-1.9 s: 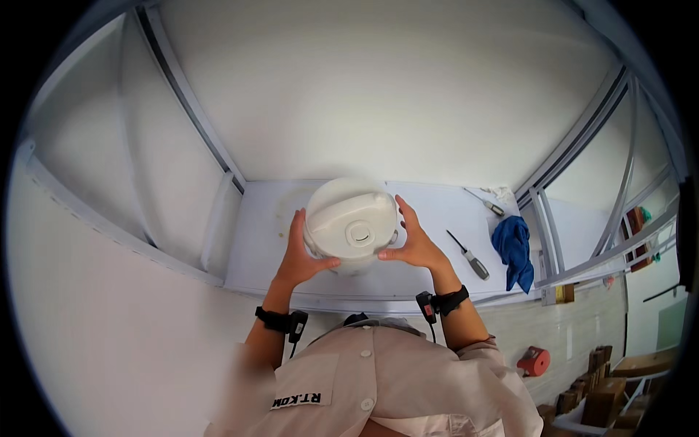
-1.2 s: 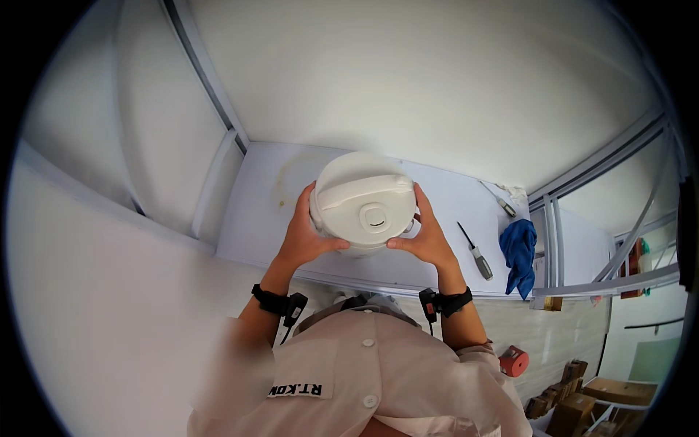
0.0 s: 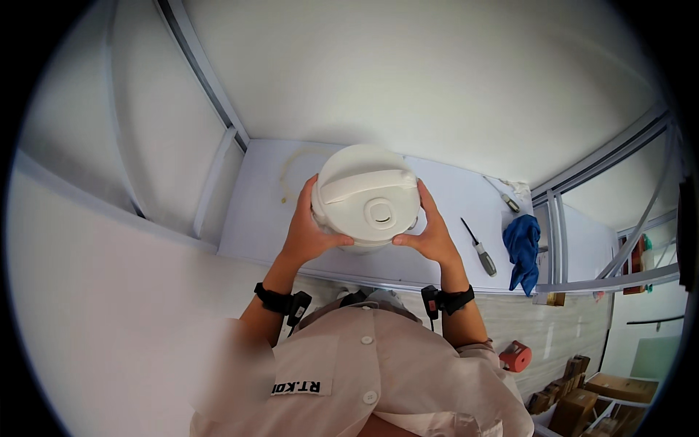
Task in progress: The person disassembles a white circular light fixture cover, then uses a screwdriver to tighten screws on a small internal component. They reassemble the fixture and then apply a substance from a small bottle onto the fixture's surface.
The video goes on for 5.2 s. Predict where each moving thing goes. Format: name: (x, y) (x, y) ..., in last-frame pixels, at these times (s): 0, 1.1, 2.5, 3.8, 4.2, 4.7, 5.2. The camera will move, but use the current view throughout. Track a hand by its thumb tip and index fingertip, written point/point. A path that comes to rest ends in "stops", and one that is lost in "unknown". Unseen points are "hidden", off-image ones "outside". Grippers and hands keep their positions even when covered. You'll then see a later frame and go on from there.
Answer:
round white plastic lid: (366, 194) (366, 192) (389, 185) (478, 189) (455, 202) (436, 223) (429, 232)
white cylindrical appliance body with metal top plate: (366, 247) (366, 247) hidden (371, 200) (368, 199) (363, 200) (357, 195)
left hand: (356, 243)/(322, 175) (353, 242)/(317, 178) (369, 246)/(327, 170) (367, 239)/(358, 192) (368, 242)/(360, 203) (356, 249)/(354, 210) (344, 238)/(336, 209)
right hand: (390, 242)/(418, 181) (385, 239)/(416, 177) (437, 216)/(457, 167) (507, 214)/(522, 194) (451, 236)/(466, 213) (434, 255)/(433, 237) (431, 262)/(417, 254)

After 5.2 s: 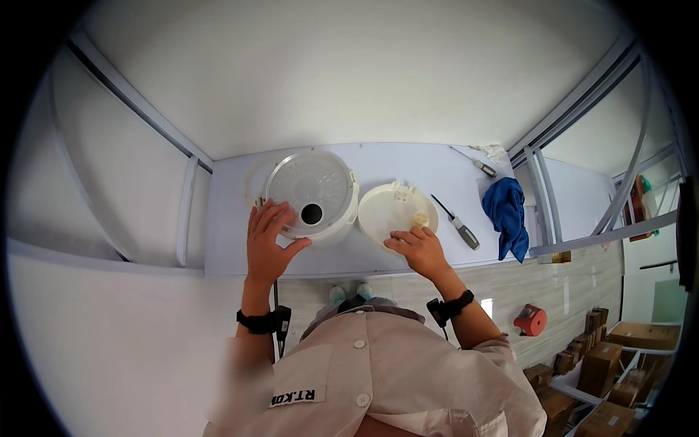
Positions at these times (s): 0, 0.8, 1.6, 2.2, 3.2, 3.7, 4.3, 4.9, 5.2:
small round cream cap: (419, 220) (419, 220) (414, 231) (413, 231) (414, 228) (418, 227) (447, 224) stops
left hand: (306, 241)/(292, 215) (380, 269)/(387, 256) (402, 251)/(396, 219) (400, 255)/(397, 219) unknown
right hand: (406, 247)/(388, 242) (390, 260)/(380, 242) (402, 240)/(412, 221) (403, 243)/(407, 226) (405, 241)/(408, 222) (407, 239)/(412, 221) (439, 233)/(441, 216) (435, 239)/(431, 222) (440, 235)/(438, 215)

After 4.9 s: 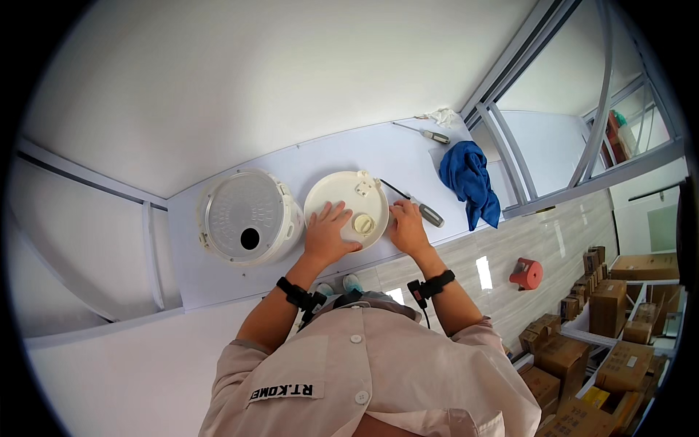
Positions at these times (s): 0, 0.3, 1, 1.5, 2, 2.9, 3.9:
gray-handled screwdriver with black shaft: (417, 204) (417, 204) (417, 204) (417, 204) (415, 205) (421, 204) (403, 202)
right hand: (397, 223)/(389, 206) (402, 218)/(394, 198) (402, 230)/(396, 220) (404, 223)/(402, 215) (419, 216)/(424, 200) (417, 209)/(434, 191) (399, 208)/(413, 183)

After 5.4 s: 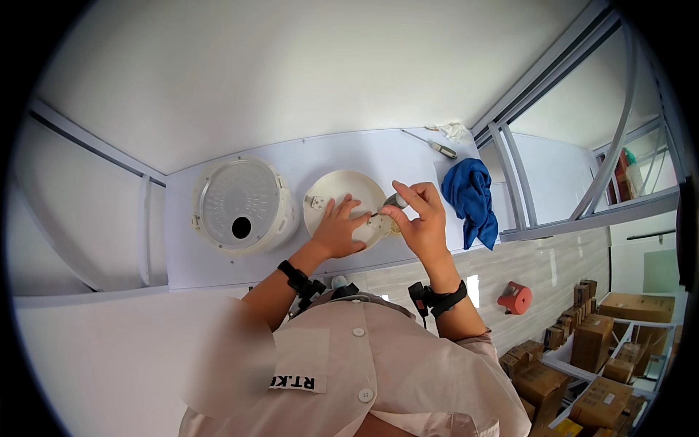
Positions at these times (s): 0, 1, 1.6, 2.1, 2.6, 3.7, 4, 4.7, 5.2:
right hand: (393, 210)/(395, 182) (395, 206)/(401, 180) (396, 205)/(400, 179) (396, 207)/(399, 181) (395, 205)/(397, 182) (397, 203)/(401, 179) (390, 206)/(393, 179) (392, 210)/(395, 182) (393, 205)/(408, 172)

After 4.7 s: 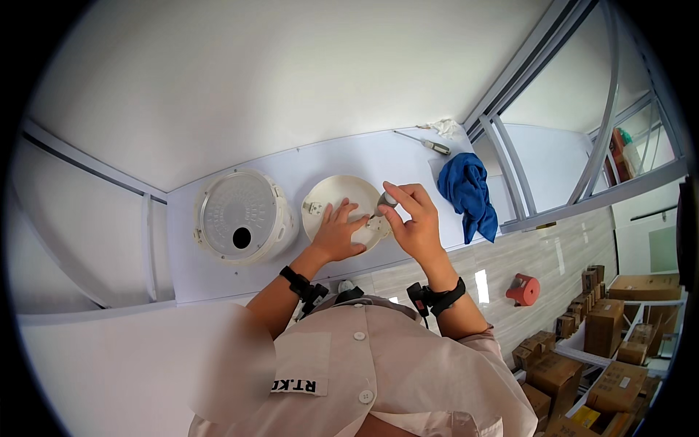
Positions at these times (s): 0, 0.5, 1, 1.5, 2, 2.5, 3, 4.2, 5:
gray-handled screwdriver with black shaft: (383, 204) (389, 199) (395, 193) (425, 199) (400, 226) (399, 224) (396, 225) (416, 211) (414, 210)
right hand: (387, 210)/(387, 182) (388, 205)/(400, 171) (393, 200)/(422, 162) (418, 203)/(437, 167) (376, 220)/(375, 212) (371, 219)/(373, 210) (369, 220)/(369, 210) (408, 215)/(415, 203) (408, 214)/(413, 201)

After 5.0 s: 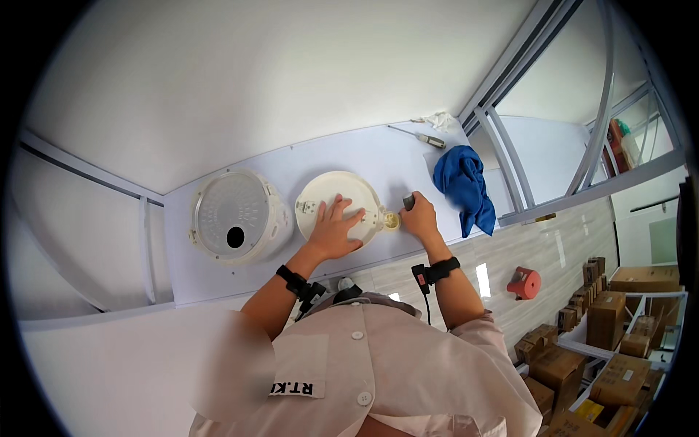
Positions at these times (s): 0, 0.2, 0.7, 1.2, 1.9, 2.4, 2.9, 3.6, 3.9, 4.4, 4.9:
gray-handled screwdriver with black shaft: (411, 204) (414, 205) (399, 198) (395, 212) (383, 215) (380, 213) (377, 217) (372, 211) stops
right hand: (404, 208)/(410, 196) (407, 208)/(413, 194) (393, 200)/(411, 175) (384, 214)/(404, 196) (375, 217)/(393, 197) (376, 215)/(384, 191) (378, 223)/(383, 193) (370, 218)/(373, 190) (367, 214)/(371, 190) (373, 210)/(371, 191) (374, 211)/(376, 188)

